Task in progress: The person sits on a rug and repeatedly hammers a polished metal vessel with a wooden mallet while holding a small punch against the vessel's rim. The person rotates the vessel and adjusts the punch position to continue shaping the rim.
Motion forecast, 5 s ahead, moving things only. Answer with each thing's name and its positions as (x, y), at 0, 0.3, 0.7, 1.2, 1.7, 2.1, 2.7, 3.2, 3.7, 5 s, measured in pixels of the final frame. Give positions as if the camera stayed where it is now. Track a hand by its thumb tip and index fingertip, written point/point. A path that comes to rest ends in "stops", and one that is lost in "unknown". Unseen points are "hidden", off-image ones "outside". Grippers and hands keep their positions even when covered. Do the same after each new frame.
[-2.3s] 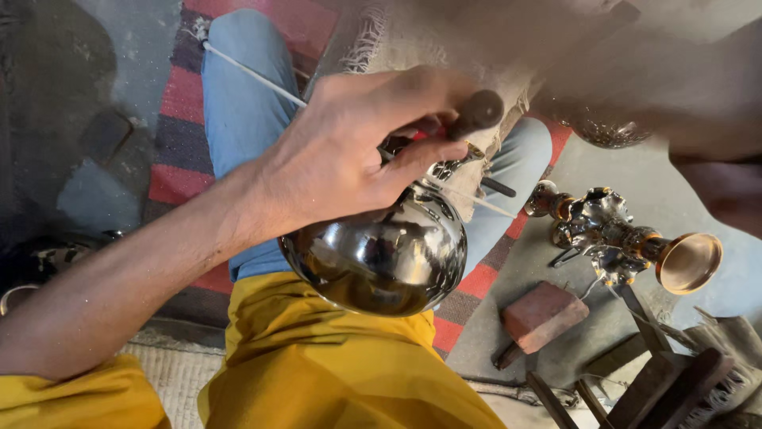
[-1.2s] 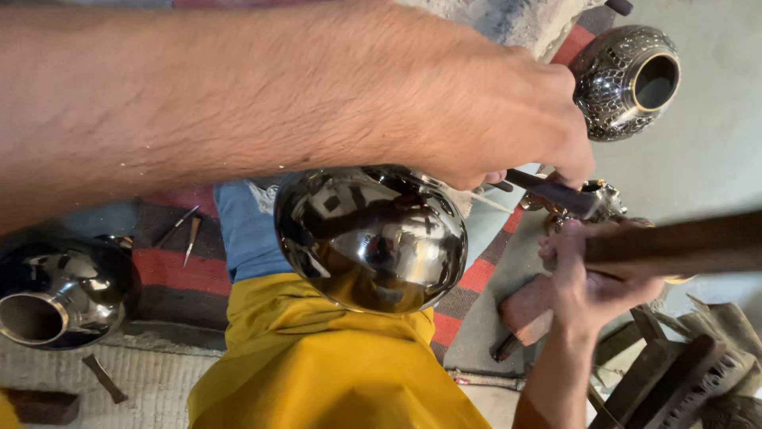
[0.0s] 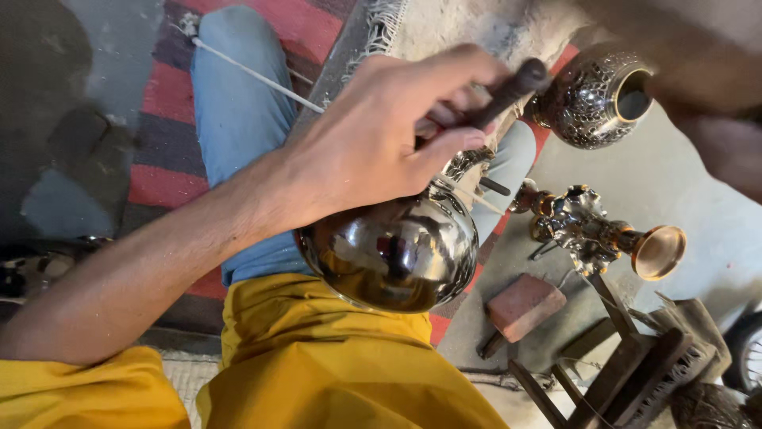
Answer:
wooden mallet bar: (679, 36) (560, 54) (537, 41) (552, 74) outside (733, 217) outside (534, 18) outside (733, 228)
small dark metal punch: (500, 100) (477, 106) (461, 104) (505, 115) (551, 127) (550, 155) (508, 87) (444, 81) (424, 81) (522, 159)
left hand: (486, 144)/(506, 90) (471, 146)/(476, 92) (459, 143)/(460, 89) (457, 133)/(471, 90) (494, 134)/(594, 108) (505, 164)/(586, 144) (474, 127)/(517, 65) (439, 118)/(441, 78) (429, 120)/(433, 75) (472, 158)/(552, 152)
right hand: (658, 100)/(674, 117) (649, 88)/(666, 97) (653, 80)/(668, 81) (688, 97)/(690, 93) (696, 187)/(711, 174) (647, 189)/(683, 181) (671, 122)/(690, 135) (689, 89)/(679, 41) (666, 87)/(663, 20) (619, 207)/(627, 214)

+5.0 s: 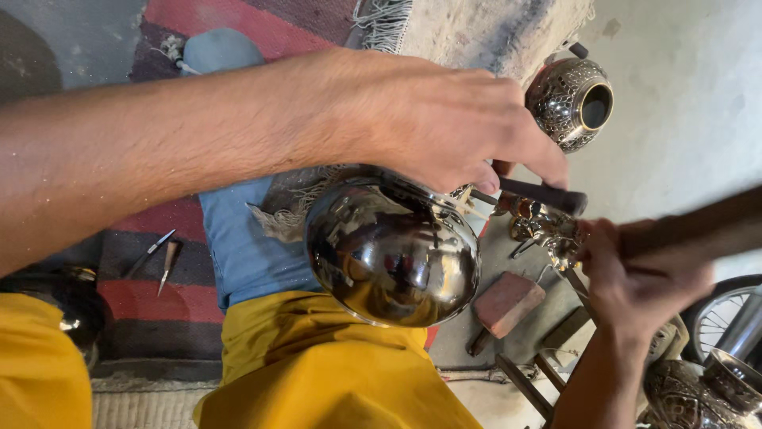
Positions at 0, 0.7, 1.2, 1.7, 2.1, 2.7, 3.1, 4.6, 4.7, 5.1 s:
wooden mallet bar: (697, 236) (719, 140) (507, 43) (490, 60) (475, 33) (517, 49) (710, 67) outside outside (467, 17)
small dark metal punch: (530, 192) (497, 147) (443, 112) (420, 118) (411, 111) (450, 96) (509, 148) (419, 86) (412, 86) (404, 90)
left hand: (485, 191)/(555, 185) (482, 166)/(535, 125) (439, 147)/(444, 114) (431, 148)/(430, 122) (423, 138)/(425, 116) (442, 133)/(455, 107) (471, 166)/(548, 126) (419, 126)/(424, 77) (418, 124)/(418, 77) (415, 120)/(409, 87)
right hand: (604, 221)/(611, 227) (632, 178)/(656, 173) (630, 106)/(633, 65) (621, 90)/(617, 52) (635, 86)/(610, 38) (660, 105)/(649, 60) (632, 182)/(664, 171) (587, 51)/outside (571, 46)/outside (579, 50)/outside

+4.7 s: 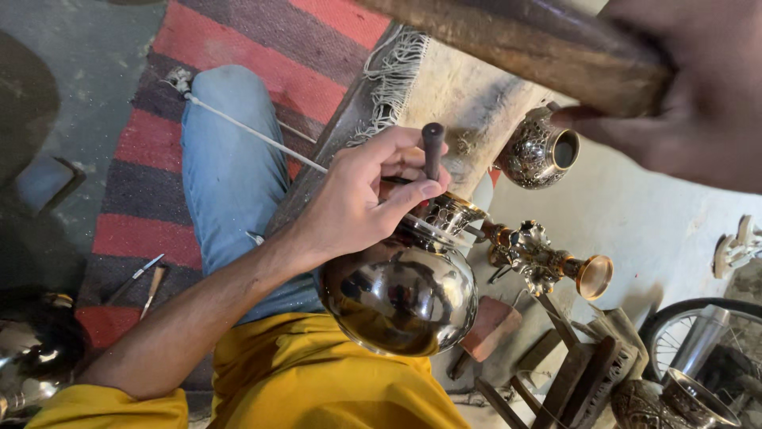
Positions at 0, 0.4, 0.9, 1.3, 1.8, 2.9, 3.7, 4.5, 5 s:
wooden mallet bar: (524, 38) (475, 103) (538, 158) (526, 253) (500, 248) (496, 414) (573, 292) (586, 276) (591, 229)
small dark metal punch: (432, 157) (425, 159) (339, 165) (346, 191) (397, 210) (380, 316) hidden (549, 229) (542, 233)
polished round metal vessel: (400, 282) (400, 282) (400, 282) (413, 275) (401, 273) (430, 289) stops
white cord: (307, 161) (307, 161) (307, 161) (307, 161) (449, 269) (447, 335) (454, 335) (438, 337) (438, 337)
left hand: (436, 189)/(437, 150) (434, 185)/(428, 157) (358, 177)/(339, 149) (374, 212)/(346, 176) (395, 231)/(407, 202) (369, 320)/(392, 291) (430, 351)/(463, 328) (528, 239)/(572, 219) (512, 234)/(547, 223)
right hand: (558, 135)/(587, 82) (564, 138)/(572, 89) (528, 274)/(534, 233) (485, 334)/(460, 278) (464, 317)/(467, 255) (459, 351)/(498, 356) (462, 335)/(499, 320) (533, 285)/(541, 279) (536, 246)/(541, 252)

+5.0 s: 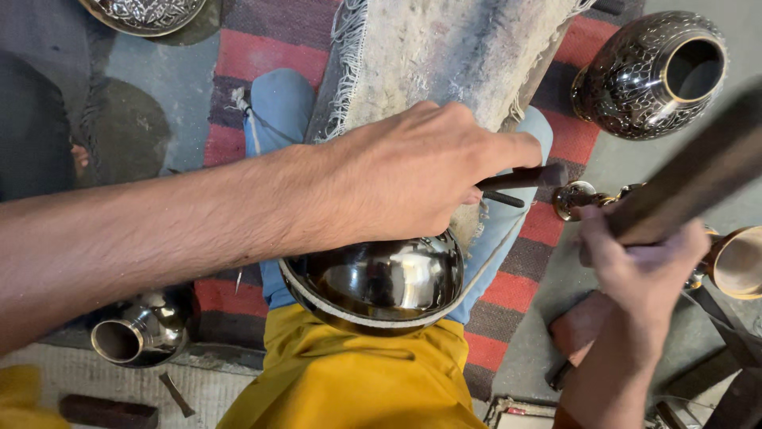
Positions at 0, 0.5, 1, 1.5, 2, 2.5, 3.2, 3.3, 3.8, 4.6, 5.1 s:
wooden mallet bar: (691, 173) (658, 222) (620, 265) (606, 228) (678, 179) (728, 79) (676, 144) (660, 164) (643, 114) (652, 261) (667, 211)
small dark metal punch: (514, 180) (523, 203) (533, 193) (527, 206) (514, 179) (461, 150) (474, 165) (482, 173) (497, 162) (503, 225) (514, 199)
left hand: (466, 186)/(522, 164) (457, 202)/(514, 192) (460, 192)/(537, 177) (463, 209)/(532, 199) (460, 192)/(518, 178) (442, 184)/(452, 142) (457, 194)/(502, 129) (451, 200)/(503, 146) (456, 189)/(506, 145) (451, 228)/(525, 217) (454, 200)/(528, 187)
right hand: (591, 211)/(602, 219) (547, 236)/(565, 238) (521, 254)/(540, 257) (526, 239)/(538, 242) (570, 203)/(587, 208) (636, 108)/(653, 121) (623, 155)/(648, 117) (603, 171)/(635, 135) (605, 181)/(620, 175) (526, 241)/(533, 253) (554, 227)/(564, 231)

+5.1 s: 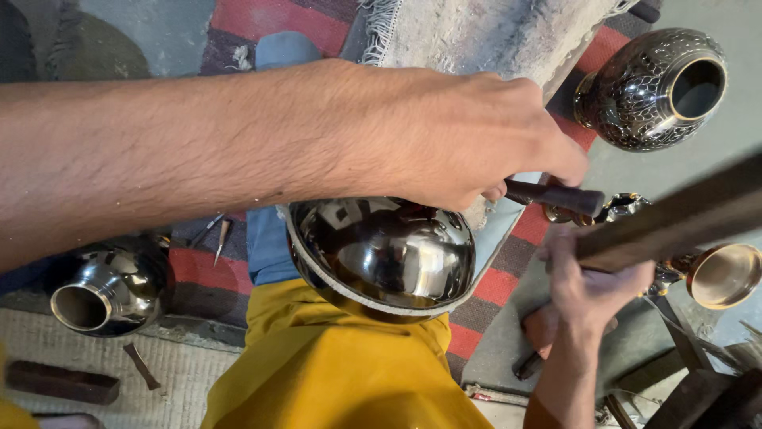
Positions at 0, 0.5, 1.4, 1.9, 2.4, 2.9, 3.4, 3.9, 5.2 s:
wooden mallet bar: (673, 220) (684, 223) (727, 61) (684, 90) (685, 240) (672, 226) (692, 245) (706, 113) (619, 116)
small dark metal punch: (545, 194) (554, 192) (497, 126) (516, 141) (525, 207) (534, 182) (535, 196) (514, 158) (508, 158)
left hand: (482, 190)/(561, 184) (483, 171)/(562, 174) (474, 163)/(489, 113) (482, 167)/(526, 130) (475, 205)/(527, 199) (475, 175)/(568, 178) (476, 177)/(577, 189) (462, 167)/(541, 156) (455, 167)/(532, 133)
right hand: (561, 226)/(570, 230) (571, 217)/(580, 227) (624, 130)/(656, 130) (620, 157)/(646, 166) (560, 230)/(570, 241) (559, 247)/(585, 230) (583, 231)/(635, 229) (627, 181)/(650, 182) (593, 198)/(632, 187)

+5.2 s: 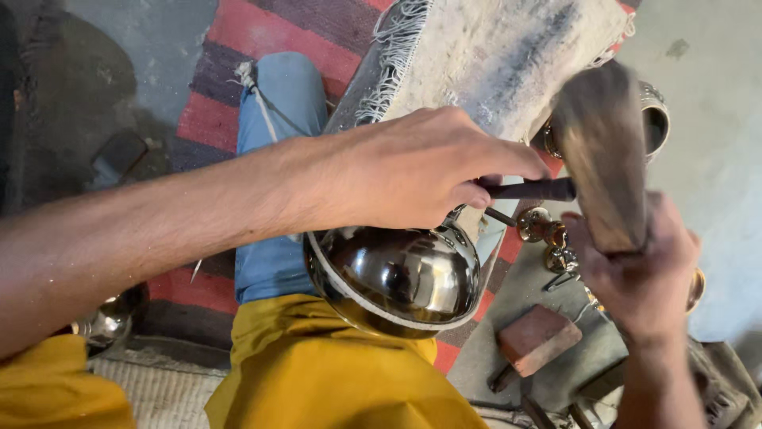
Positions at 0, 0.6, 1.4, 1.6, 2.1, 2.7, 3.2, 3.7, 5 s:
wooden mallet bar: (601, 155) (683, 218) (681, 255) (701, 244) (597, 97) (732, 62) (641, 208) (672, 221) (741, 185)
small dark metal punch: (524, 189) (529, 210) (510, 196) (511, 192) (480, 141) (471, 134) (502, 198) (499, 210) (470, 146)
left hand: (475, 195)/(545, 169) (504, 195)/(576, 219) (476, 185)/(559, 200) (481, 192)/(556, 195) (449, 172)/(481, 120) (450, 170)/(484, 116) (458, 196)/(530, 198) (456, 215)/(513, 216) (439, 175)/(488, 132)
right hand: (580, 224)/(613, 215) (561, 250)/(575, 256) (604, 234)/(624, 230) (633, 221)/(651, 227) (621, 162)/(653, 140) (638, 158)/(636, 156) (586, 258)/(619, 241) (550, 272)/(555, 277) (650, 200)/(667, 218)

